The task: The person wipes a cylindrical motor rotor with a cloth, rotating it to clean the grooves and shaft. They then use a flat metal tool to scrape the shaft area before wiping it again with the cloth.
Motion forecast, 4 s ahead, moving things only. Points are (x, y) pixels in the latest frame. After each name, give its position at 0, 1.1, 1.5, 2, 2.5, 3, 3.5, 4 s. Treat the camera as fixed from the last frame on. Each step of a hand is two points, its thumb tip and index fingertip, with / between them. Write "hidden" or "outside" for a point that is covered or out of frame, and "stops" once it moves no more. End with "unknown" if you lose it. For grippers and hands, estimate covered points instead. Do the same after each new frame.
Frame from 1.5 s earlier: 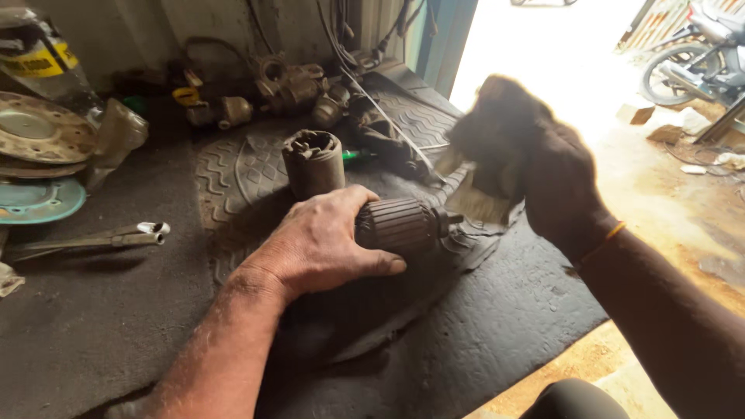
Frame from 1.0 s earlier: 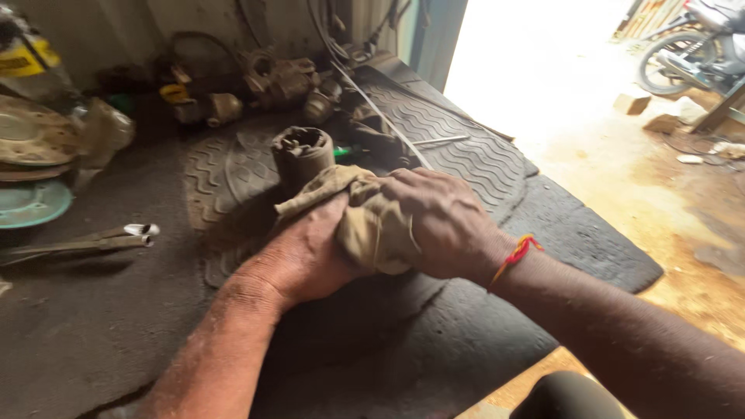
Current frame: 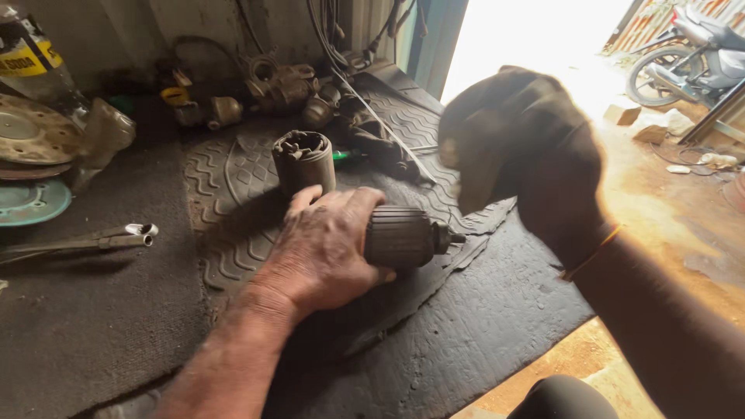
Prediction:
grooved cylindrical motor rotor: (396, 236) (390, 238) (396, 236) (376, 218) (342, 160) (312, 150) (368, 196) (389, 225)
dirty khaki cloth: (483, 140) (416, 202) (528, 177) (596, 150) (529, 152) (345, 235) (562, 158) (567, 176)
left hand: (396, 273)/(382, 206) (393, 284)/(384, 204) (404, 282)/(393, 194) (399, 251)/(380, 201) (360, 183)/(357, 148) (330, 169)/(322, 139) (397, 226)/(365, 190) (407, 272)/(381, 181)
right hand: (513, 130)/(508, 124) (425, 206)/(409, 196) (510, 244)/(498, 226) (558, 182)/(541, 184) (509, 178)/(506, 170) (375, 257)/(349, 260) (582, 164)/(561, 167) (574, 150)/(557, 160)

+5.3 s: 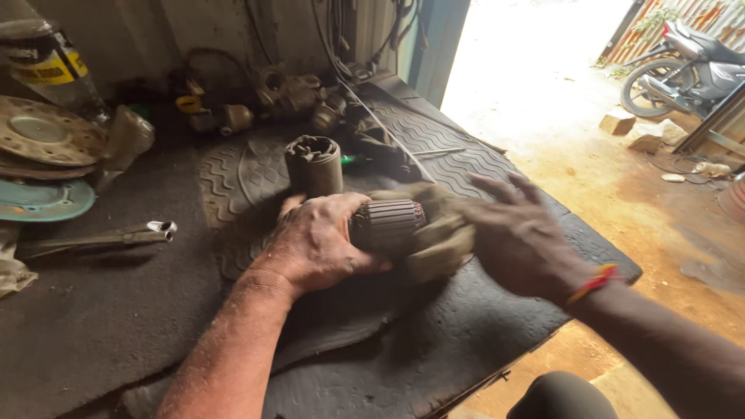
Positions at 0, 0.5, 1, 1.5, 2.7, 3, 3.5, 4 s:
dirty khaki cloth: (440, 230) (352, 208) (446, 223) (375, 234) (479, 226) (473, 223) (440, 193) (406, 209)
left hand: (388, 264)/(377, 212) (378, 262)/(358, 231) (395, 275)/(374, 210) (393, 261)/(384, 201) (399, 267)/(376, 204) (400, 287)/(388, 201) (399, 277)/(387, 203) (395, 280)/(379, 210)
right hand: (476, 234)/(452, 209) (384, 266)/(350, 204) (467, 235)/(443, 206) (376, 286)/(352, 208) (493, 230)/(477, 196) (484, 232)/(475, 204) (446, 217)/(423, 189) (449, 260)/(423, 214)

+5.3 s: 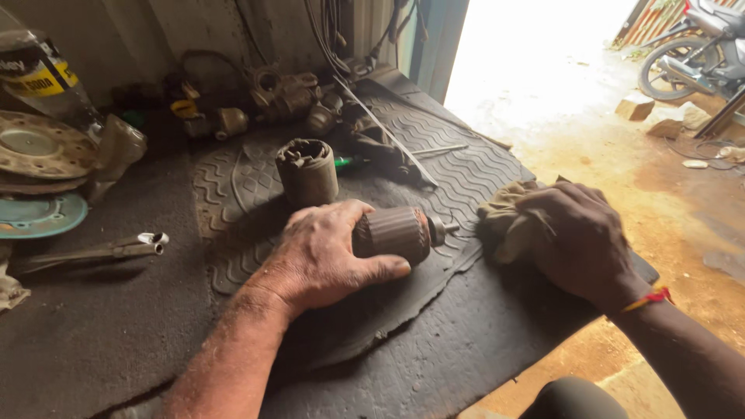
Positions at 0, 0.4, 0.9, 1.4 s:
grooved cylindrical motor rotor: (390, 235) (404, 241) (400, 239) (397, 237)
dirty khaki cloth: (510, 221) (543, 219) (382, 214) (443, 217)
left hand: (409, 274)/(372, 221) (413, 287)/(391, 210) (405, 270)/(375, 210) (409, 285)/(374, 209)
right hand: (531, 222)/(525, 204) (565, 198)/(563, 185) (388, 247)/(366, 217) (460, 223)/(450, 204)

